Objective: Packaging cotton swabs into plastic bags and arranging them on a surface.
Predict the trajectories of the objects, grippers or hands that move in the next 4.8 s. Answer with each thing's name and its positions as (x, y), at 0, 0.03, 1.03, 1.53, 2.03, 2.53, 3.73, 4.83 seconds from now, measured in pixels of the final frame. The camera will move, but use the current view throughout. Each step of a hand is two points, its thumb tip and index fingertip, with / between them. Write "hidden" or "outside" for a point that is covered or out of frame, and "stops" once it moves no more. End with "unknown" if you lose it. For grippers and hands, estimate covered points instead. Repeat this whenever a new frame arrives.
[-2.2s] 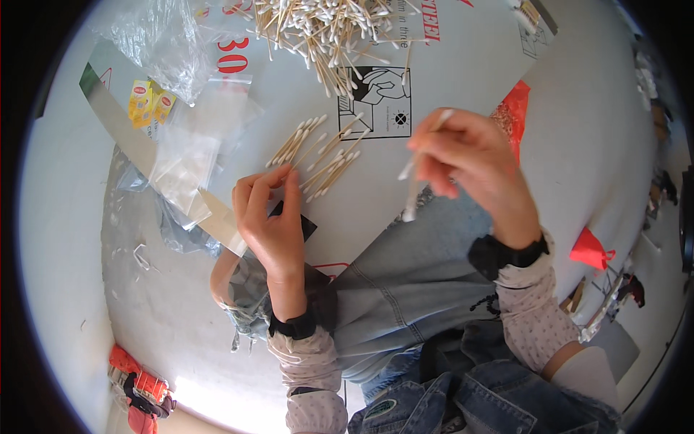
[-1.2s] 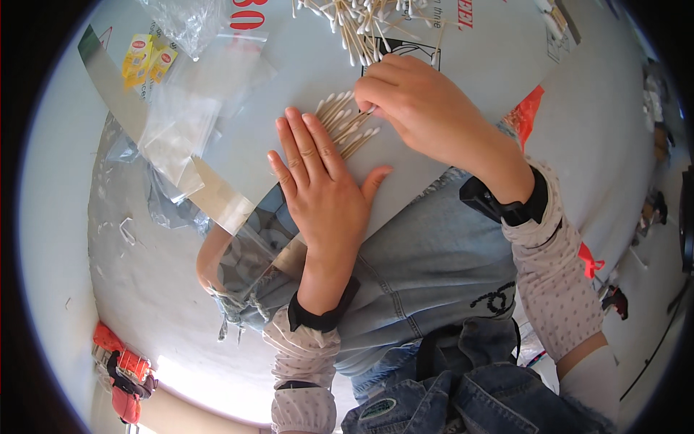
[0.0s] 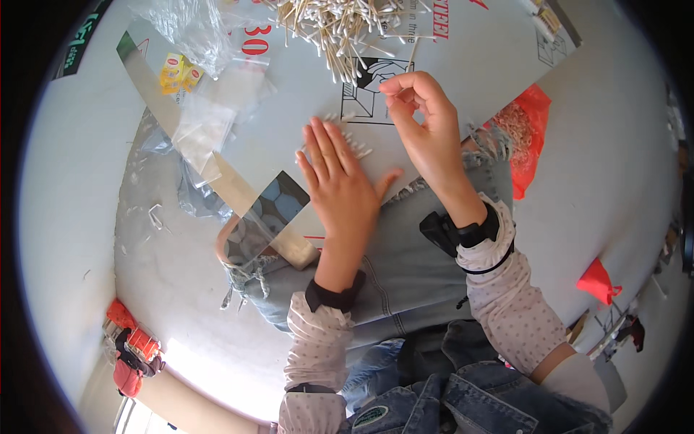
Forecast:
row of cotton swabs: hidden hidden (311, 147) (317, 144) (334, 135) (333, 142) (324, 147) (324, 147)
right hand: (391, 99)/(387, 89) (389, 98)/(385, 89) (345, 99)/(322, 87) (363, 105)/(337, 85) (395, 81)/(361, 72) (347, 120)/(337, 108) (376, 165)/(342, 109) (382, 95)/(379, 69)

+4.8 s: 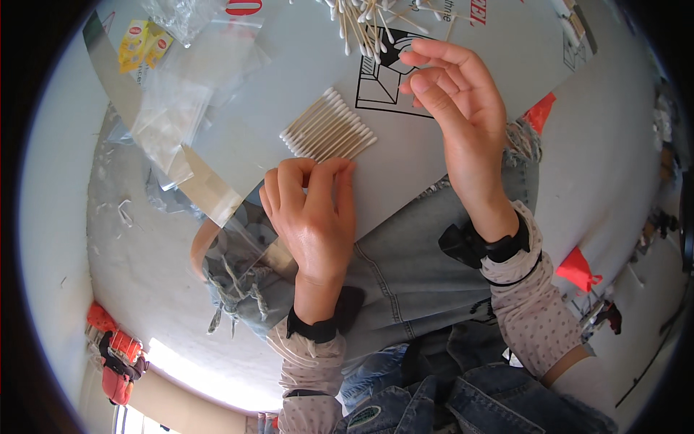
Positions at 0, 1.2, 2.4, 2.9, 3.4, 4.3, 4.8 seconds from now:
row of cotton swabs: (329, 130) (329, 130) hidden (342, 122) stops
left hand: (348, 168)/(340, 166) (254, 182)/(224, 153) unknown
right hand: (419, 78)/(416, 45) (564, 108)/(553, 82) (393, 110)/(383, 120) (389, 103)/(377, 114) (386, 97)/(371, 108) (379, 90)/(360, 95) (377, 86)/(354, 89)

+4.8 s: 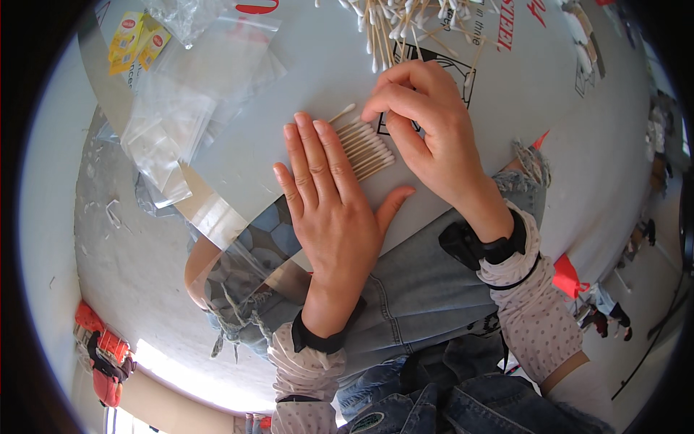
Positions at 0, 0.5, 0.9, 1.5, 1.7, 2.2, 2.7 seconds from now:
row of cotton swabs: (358, 146) (359, 149) (356, 152) (352, 153) (357, 159) (333, 165) (320, 175)
right hand: (396, 108)/(373, 111) (404, 82)/(399, 71) (406, 94)/(394, 83) (392, 110)/(379, 89) (397, 95)/(389, 66) (318, 111)/(296, 67) (317, 127)/(273, 94)

